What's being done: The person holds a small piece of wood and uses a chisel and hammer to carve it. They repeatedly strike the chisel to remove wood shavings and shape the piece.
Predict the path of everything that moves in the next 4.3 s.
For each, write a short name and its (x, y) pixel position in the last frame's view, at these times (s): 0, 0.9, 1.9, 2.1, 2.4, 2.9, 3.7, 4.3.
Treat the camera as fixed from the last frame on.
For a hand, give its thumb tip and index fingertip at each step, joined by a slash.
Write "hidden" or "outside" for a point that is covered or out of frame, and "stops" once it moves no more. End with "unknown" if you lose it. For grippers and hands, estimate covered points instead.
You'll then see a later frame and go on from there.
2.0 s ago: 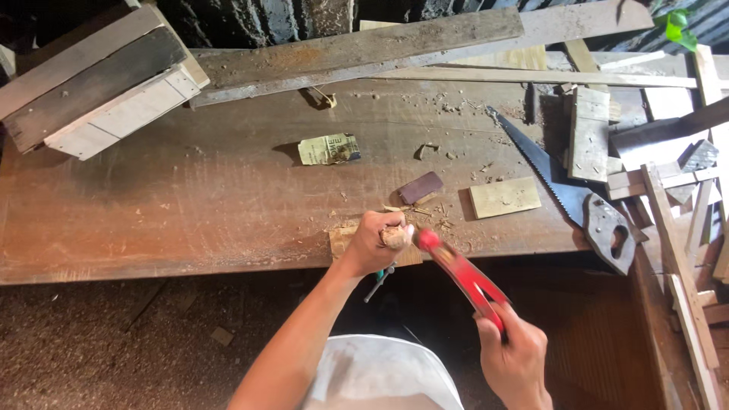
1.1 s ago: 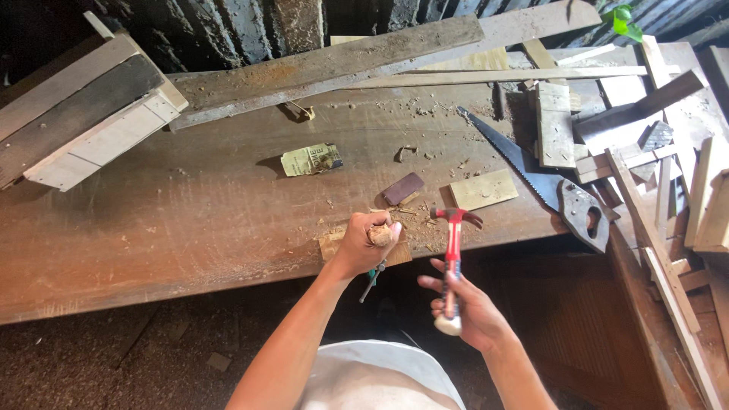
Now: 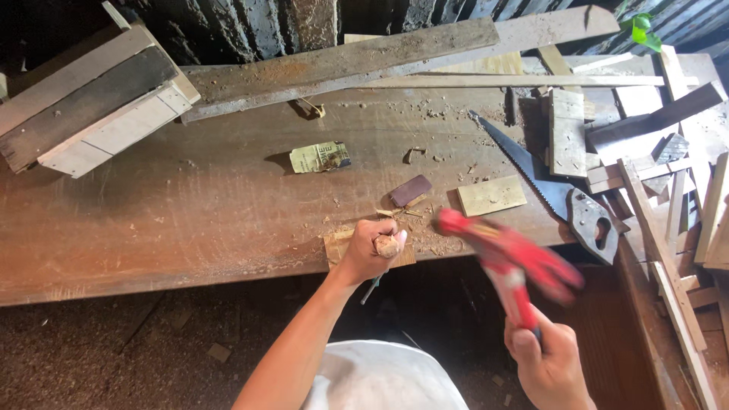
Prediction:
red claw hammer: (511, 285) (450, 297) (525, 319) (513, 319) (459, 298) (463, 291) (464, 312) (463, 294)
chisel with wooden handle: (384, 244) (379, 240) (379, 241) (382, 242) (381, 244) (384, 248) (382, 251) (380, 259)
left hand: (406, 235)/(388, 245) (404, 238)/(393, 240) (401, 232)/(387, 243) (403, 234)/(388, 245) (404, 235)/(386, 243) (397, 244)/(389, 245) (402, 239)/(385, 249) (400, 252)/(384, 259)
right hand: (505, 326)/(503, 328) (469, 336)/(482, 336) (529, 370)/(510, 330) (515, 353)/(501, 339) (476, 339)/(476, 322) (469, 330)/(473, 329) (473, 334)/(479, 323) (467, 338)/(468, 347)

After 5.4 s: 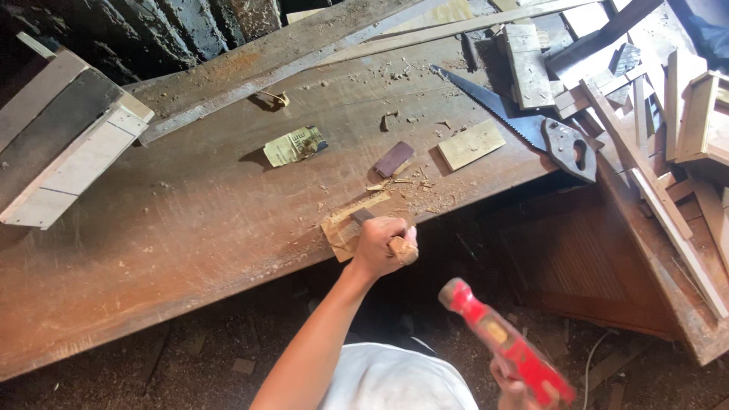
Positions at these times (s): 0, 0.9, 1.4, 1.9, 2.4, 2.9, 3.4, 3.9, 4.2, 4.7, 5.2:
red claw hammer: (507, 351) (491, 322) (450, 290) (453, 302) (505, 316) (456, 293) (452, 292) (490, 325) (480, 307) (451, 285) (491, 345)
right hand: (490, 360)/(488, 327) (489, 341)/(489, 323) (474, 332)/(478, 321) (477, 335)/(481, 327) (485, 328)/(489, 315) (477, 328)/(479, 320) (471, 324)/(476, 319) (473, 335)/(475, 330) (483, 336)/(486, 321) (473, 329)/(480, 323) (469, 335)/(470, 326)

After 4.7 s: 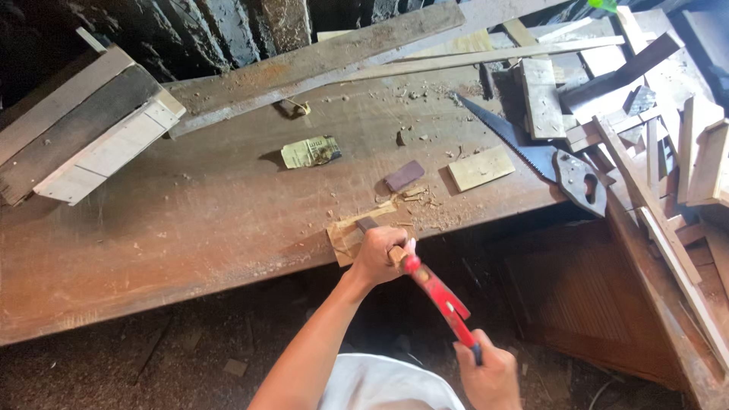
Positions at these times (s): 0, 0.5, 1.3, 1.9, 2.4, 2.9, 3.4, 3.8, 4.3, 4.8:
red claw hammer: (447, 305) (480, 368) (454, 320) (519, 360) (444, 326) (489, 360) (497, 372) (440, 310) (486, 304) (490, 303)
right hand: (465, 352)/(472, 347) (459, 355)/(461, 347) (461, 352)/(466, 346) (479, 348)/(485, 332) (469, 353)/(476, 346) (481, 355)/(488, 346) (475, 357)/(480, 347) (455, 350)/(463, 347) (479, 349)/(465, 358) (474, 342)/(458, 352)

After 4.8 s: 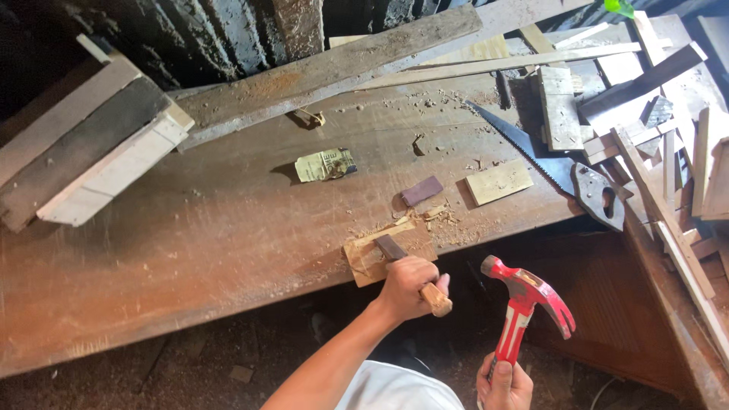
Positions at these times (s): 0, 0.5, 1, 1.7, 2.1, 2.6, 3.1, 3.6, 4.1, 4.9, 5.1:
red claw hammer: (518, 319) (519, 295) (522, 256) (524, 268) (597, 366) (503, 370) (505, 340) (474, 316) (532, 347) (483, 346) (489, 356)
chisel with wooden handle: (417, 278) (422, 269) (402, 228) (410, 263) (417, 276) stops
left hand: (446, 279)/(427, 287) (455, 271)/(433, 280) (424, 218)/(409, 237) (427, 249)/(414, 267) (440, 272)/(425, 284) (439, 266)/(426, 277) (442, 265)/(428, 277) (440, 267)/(426, 278) (437, 266)/(424, 278) stops
right hand: (506, 361)/(487, 368) (511, 337)/(491, 343) (528, 295)/(512, 307) (548, 307)/(527, 320) (568, 371)/(549, 369) (504, 371)/(506, 363) (520, 381)/(517, 364) (506, 363)/(513, 356) (535, 376)/(531, 350) (509, 369)/(511, 370) (515, 377)/(516, 369)

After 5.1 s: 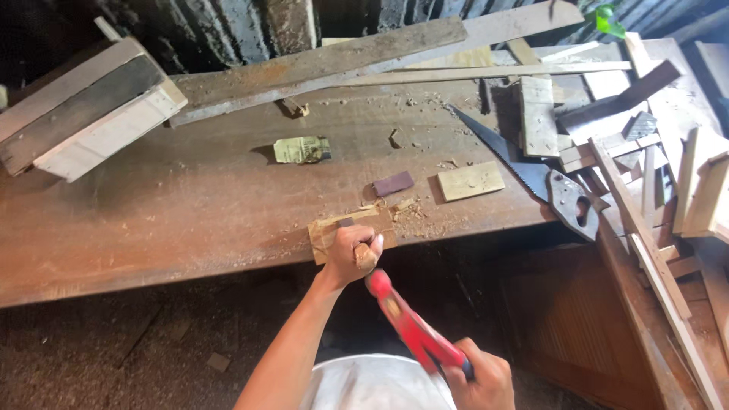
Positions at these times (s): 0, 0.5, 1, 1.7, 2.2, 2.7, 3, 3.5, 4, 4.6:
red claw hammer: (418, 333) (399, 305) (412, 340) (401, 309) (399, 297) (428, 295) (444, 286) (444, 275) (440, 251) (422, 243)
chisel with wooden handle: (359, 246) (355, 245) (359, 249) (359, 244) (361, 249) (359, 245) (330, 220) (306, 229) (311, 231) (299, 214)
left hand: (379, 239)/(365, 249) (379, 243)/(363, 253) (378, 238)/(363, 250) (380, 235)/(364, 247) (381, 236)/(364, 250) (379, 233)/(364, 248) (352, 207)/(346, 225) (311, 212)/(307, 231) (327, 215)/(327, 233) (322, 198)/(309, 221)
right hand: (439, 354)/(441, 349) (439, 347)/(453, 345) (439, 352)/(445, 347) (427, 337)/(437, 330) (429, 336)/(441, 336) (439, 328)/(442, 331) (451, 326)/(447, 326) (453, 315)/(450, 330) (450, 290)/(449, 310) (430, 279)/(428, 301)

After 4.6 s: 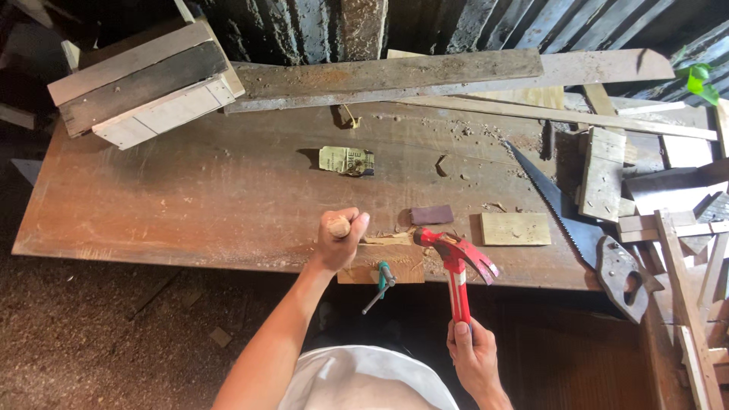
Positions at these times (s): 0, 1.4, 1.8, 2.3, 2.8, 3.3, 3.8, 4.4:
red claw hammer: (457, 280) (466, 298) (477, 304) (462, 282) (491, 316) (454, 286) (468, 307) (475, 295)
chisel with wooden handle: (339, 229) (385, 244) (384, 240) (383, 242) (383, 240) (381, 241) (382, 246) (377, 240)
left hand: (365, 217)/(348, 238) (404, 239)/(393, 243) (404, 238)/(391, 244) (406, 245)/(389, 252) (405, 246)/(386, 252) (404, 246)/(393, 249) (399, 250)/(384, 250) (399, 244)/(382, 251)
right hand: (459, 322)/(451, 341) (471, 330)/(474, 319) (476, 331)/(474, 330) (472, 326)/(470, 335) (483, 344)/(480, 352) (470, 336)/(478, 335) (472, 350)/(476, 335) (470, 341)/(471, 336)

